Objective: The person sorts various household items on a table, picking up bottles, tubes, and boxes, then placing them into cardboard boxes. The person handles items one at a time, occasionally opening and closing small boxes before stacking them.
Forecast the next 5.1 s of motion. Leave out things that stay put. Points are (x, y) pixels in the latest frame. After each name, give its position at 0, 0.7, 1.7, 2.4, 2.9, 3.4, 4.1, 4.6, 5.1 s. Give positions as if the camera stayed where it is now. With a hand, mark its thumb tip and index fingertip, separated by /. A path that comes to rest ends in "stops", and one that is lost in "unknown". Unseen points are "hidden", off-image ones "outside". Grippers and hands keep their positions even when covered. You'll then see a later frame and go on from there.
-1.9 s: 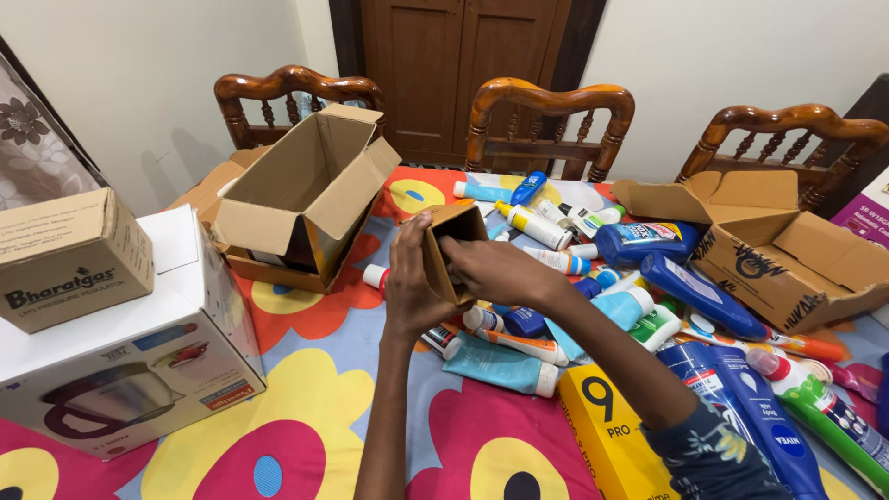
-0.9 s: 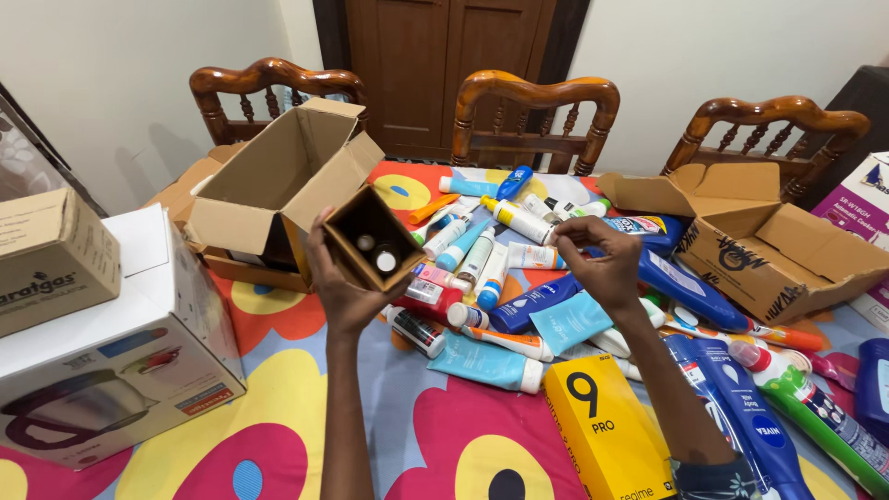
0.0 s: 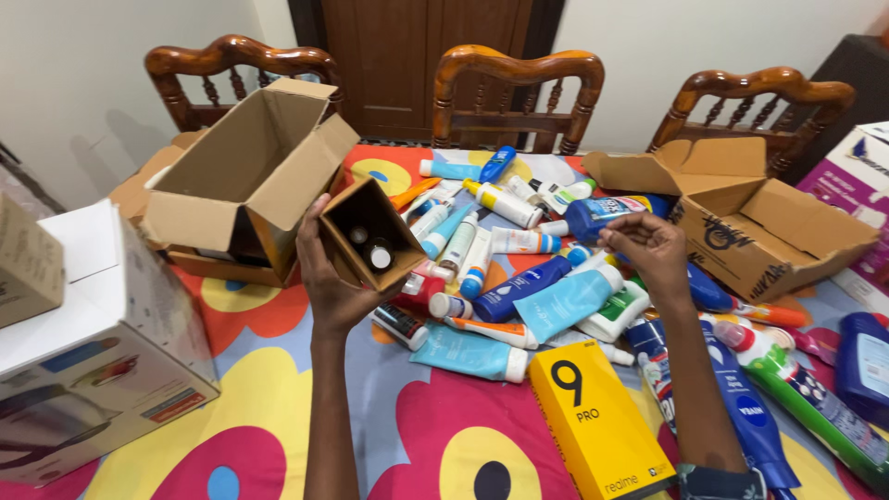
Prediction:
small brown Nykaa cardboard box: (369, 236) (492, 281) (473, 270) (467, 267) (468, 266) (469, 266) (446, 256) (428, 248) (429, 245)
blue Harpic bottle: (706, 289) (706, 289) (706, 289) (672, 276) (782, 235) (771, 285) (761, 328) (765, 319) (765, 319)
blue Harpic 10X bottle: (611, 215) (611, 215) (611, 215) (611, 215) (611, 215) (611, 215) (611, 215) (622, 215) (698, 174)
light blue tube with white cap: (567, 303) (567, 303) (473, 365) (459, 366) stops
left hand: (414, 273)/(321, 200) (507, 328)/(464, 232) (495, 316)/(448, 227) (491, 312)/(438, 223) (490, 313)/(437, 221) (491, 317)/(437, 221) (474, 306)/(409, 212) (461, 292)/(391, 206) (463, 291)/(388, 204)
right hand: (611, 233)/(611, 225) (647, 334)/(640, 322) (480, 336)/(495, 299) (638, 288)/(662, 245) (758, 243)/(763, 229) (742, 298)/(760, 277) (698, 337)/(707, 300) (576, 256)/(592, 197) (682, 186)/(703, 152)

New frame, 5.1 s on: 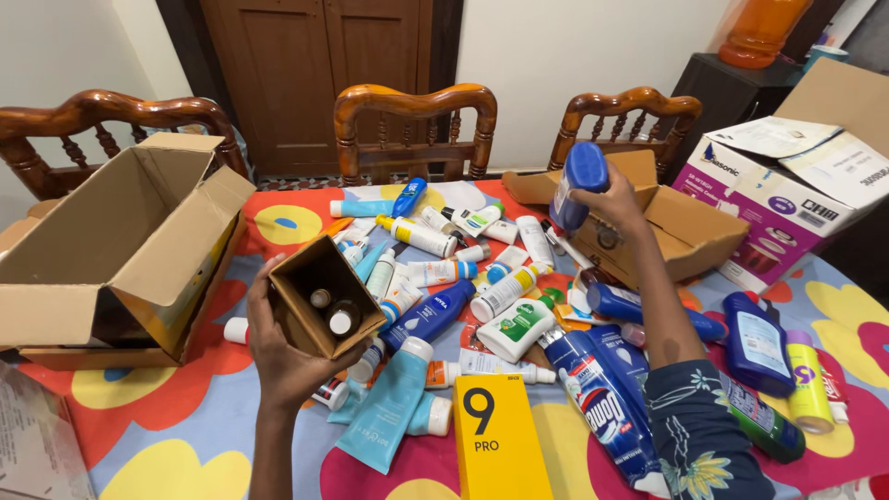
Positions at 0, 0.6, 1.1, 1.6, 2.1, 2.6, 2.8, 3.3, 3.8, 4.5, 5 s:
small brown Nykaa cardboard box: (326, 297) (320, 297) (316, 298) (376, 300) (389, 308) (396, 310) (402, 314) (390, 319) (399, 336) (407, 305) (419, 287)
blue Harpic 10X bottle: (578, 186) (557, 245) (557, 291) (567, 284) stops
small white pump bottle: hidden hidden (463, 241) (465, 227) (466, 218) (474, 235) (437, 293) (391, 302) (397, 338) (392, 304) hidden
left hand: (371, 338)/(273, 262) (369, 338)/(268, 259) (366, 334)/(264, 260) (404, 342)/(331, 259) (412, 354)/(349, 262) (418, 359)/(358, 265) (421, 361)/(364, 268) (425, 363)/(362, 269) (400, 399)/(375, 275) (358, 337)/(299, 265) (408, 332)/(352, 281)
right hand: (571, 195)/(584, 162) (572, 273)/(544, 221) (559, 325)/(533, 281) (465, 246)/(452, 248) (475, 250)/(460, 238) (490, 239)/(494, 206) (455, 290)/(450, 251) (403, 318)/(402, 281) (438, 292)/(414, 268) (441, 320)/(446, 244) (440, 302)/(457, 225)

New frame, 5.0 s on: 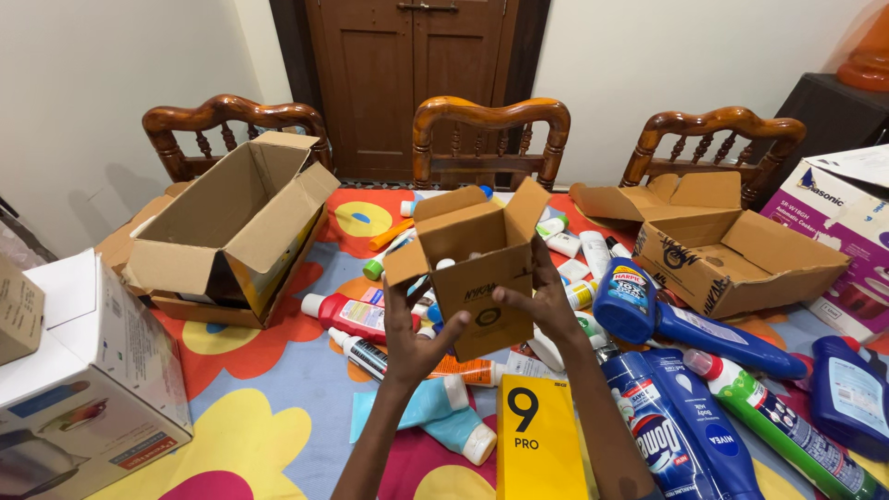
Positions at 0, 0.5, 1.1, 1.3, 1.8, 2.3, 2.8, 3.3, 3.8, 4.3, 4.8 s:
small brown Nykaa cardboard box: (476, 278) (478, 318) (485, 331) (481, 337) (471, 337) (304, 335) (277, 389) (245, 424) stops
yellow Realme 9 Pro box: (539, 439) (539, 439) (539, 439) (539, 439) (539, 439) (539, 439) (539, 439) (539, 439) (544, 453) (538, 366) (463, 299)
left hand: (463, 318)/(418, 267) (469, 342)/(446, 282) (478, 339)/(423, 266) (475, 336)/(440, 269) (463, 331)/(441, 284) (276, 291)/(254, 271) (243, 345)/(242, 348) (399, 328)/(403, 316) (521, 433)/(476, 425) (528, 377)/(494, 314) (441, 292)/(423, 263)
right hand: (495, 296)/(517, 228) (494, 337)/(496, 266) (525, 259)/(512, 246) (516, 281)/(508, 272) (517, 293)/(494, 270) (524, 266)/(522, 234) (485, 306)/(473, 275) (540, 348)/(538, 326) (553, 427)/(544, 366) (564, 351)/(581, 308) (489, 336)/(489, 294)

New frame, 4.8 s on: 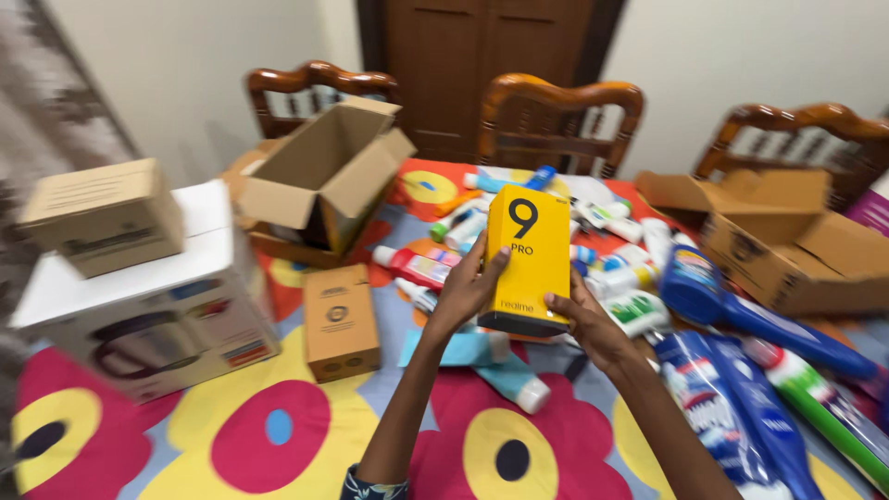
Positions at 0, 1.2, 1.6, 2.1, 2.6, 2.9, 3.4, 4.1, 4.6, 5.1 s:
yellow Realme 9 Pro box: (528, 260) (289, 272) (280, 284) (289, 286) stops
red bottle with white cap: (417, 267) (417, 267) (417, 267) (417, 267) (417, 267) (439, 277) (483, 295) (547, 319) (537, 298) (546, 311)
light blue tube with white cap: (458, 349) (458, 349) (458, 349) (468, 341) (567, 353) (583, 356) (581, 352) (599, 369) (614, 352) (614, 352)
light blue tube with white cap: (511, 383) (511, 383) (511, 383) (559, 383) (610, 382) (614, 383) (612, 388) (609, 394) (619, 383) (619, 383)
small dark blue Nivea bottle: (537, 287) (537, 287) (537, 287) (537, 287) (537, 287) (537, 287) (537, 287) (573, 275) (568, 267) (568, 267)
orange and white tube: (517, 323) (517, 323) (517, 323) (517, 323) (571, 313) (571, 317) (570, 302) stops
white spray bottle with black label: (420, 296) (420, 296) (420, 296) (420, 296) (444, 312) (443, 311) (482, 343) (536, 374) (529, 356) (529, 356)
left hand: (508, 251)/(490, 226) (328, 288)/(290, 277) (360, 280)/(327, 258) (446, 299)/(426, 278) (425, 324)/(416, 268) (423, 283)/(399, 253) (472, 307)/(446, 275) (525, 318)/(506, 293) (614, 345)/(617, 313) (787, 302)/(806, 262)
right hand: (548, 297)/(549, 263) (328, 299)/(330, 282) (365, 311)/(369, 297) (487, 372)/(473, 336) (563, 378)/(567, 338) (563, 381)/(577, 341) (576, 358)/(587, 355) (613, 353)/(616, 347) (749, 313)/(762, 293) (785, 327)/(831, 292)

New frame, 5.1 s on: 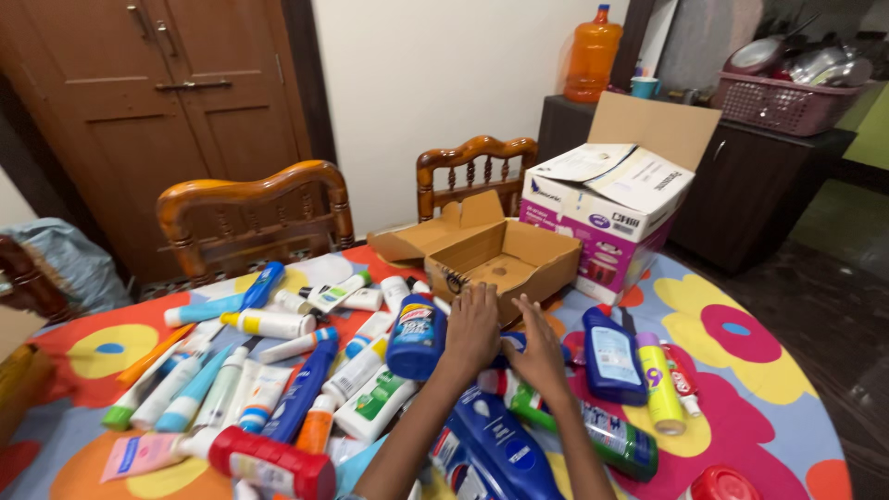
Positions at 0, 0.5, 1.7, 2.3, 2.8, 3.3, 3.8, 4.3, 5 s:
brown WOW cardboard box with hinged lid: (503, 267) (507, 266) (179, 407) (234, 452) outside outside outside outside outside
red bottle with white cap: (268, 462) (268, 462) (268, 462) (268, 462) (268, 462) (268, 462) (263, 468) (257, 462) (370, 404)
left hand: (493, 324)/(489, 286) (490, 309)/(487, 292) outside outside outside outside outside outside outside
right hand: (505, 344)/(517, 301) (523, 324)/(546, 279) (317, 413)/(308, 396) (389, 405)/(364, 385) (185, 425)/(188, 429) (143, 478)/(150, 454) (252, 451)/(253, 427) (274, 482)/(277, 422) (367, 416)/(386, 384)

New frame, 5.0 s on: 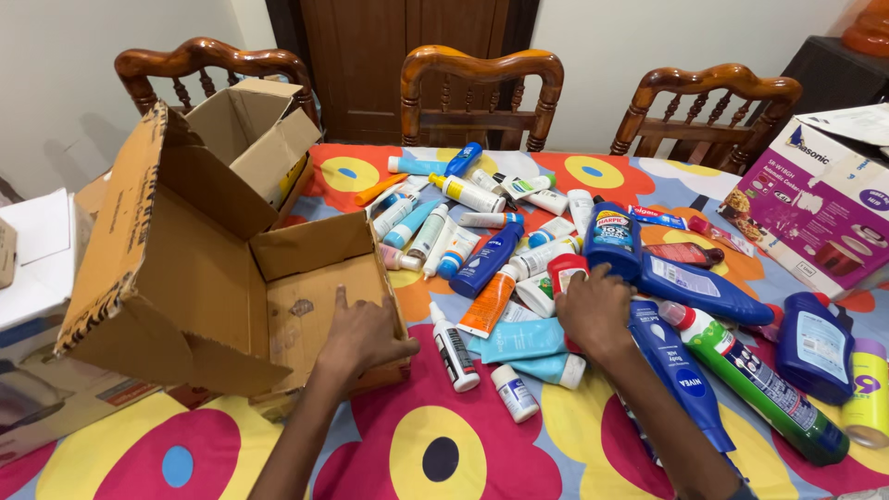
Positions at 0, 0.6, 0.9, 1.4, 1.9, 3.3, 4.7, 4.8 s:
red bottle with white cap: (569, 285) (563, 266) (563, 266) (563, 266) (563, 266) (563, 266) (628, 312) (632, 307)
light blue tube with white cap: (547, 368) hidden hidden hidden hidden hidden (563, 360) (565, 359)
small dark blue Nivea bottle: (486, 257) (486, 257) (486, 257) (486, 257) (486, 257) (486, 257) (571, 266) (574, 264)
slim orange tube: (381, 187) (381, 187) (381, 187) (381, 187) (387, 174) (496, 222) (459, 229) (459, 229)
small sky blue tube: (417, 165) (417, 165) (417, 165) (424, 164) (437, 166) hidden hidden hidden
small bright blue bottle: (463, 160) (463, 160) (463, 160) (477, 145) (486, 144) (537, 193) (529, 202) (529, 202)
white bottle with yellow nozzle: (468, 193) (468, 193) (468, 193) (468, 193) (479, 183) (572, 240) (582, 237) (582, 237)
white tube with green cap: hidden hidden hidden hidden (381, 222) (451, 256) hidden hidden
slim turquoise tube: (411, 222) (411, 222) (411, 222) (411, 222) (411, 222) hidden (473, 275) (476, 275)
left hand: (414, 342)/(380, 310) (416, 230)/(384, 183) (396, 236)/(382, 200) (383, 238)/(379, 199) (413, 220)/(394, 182) (511, 274)/(505, 225) (423, 268)/(425, 271) (437, 272)/(441, 273)
right hand: (563, 294)/(588, 275) (438, 197)/(445, 177) (413, 186)/(422, 154) (420, 189)/(430, 168) (435, 191)/(446, 172) (522, 250)/(521, 224) (518, 324)/(493, 301) (521, 321)/(497, 297)

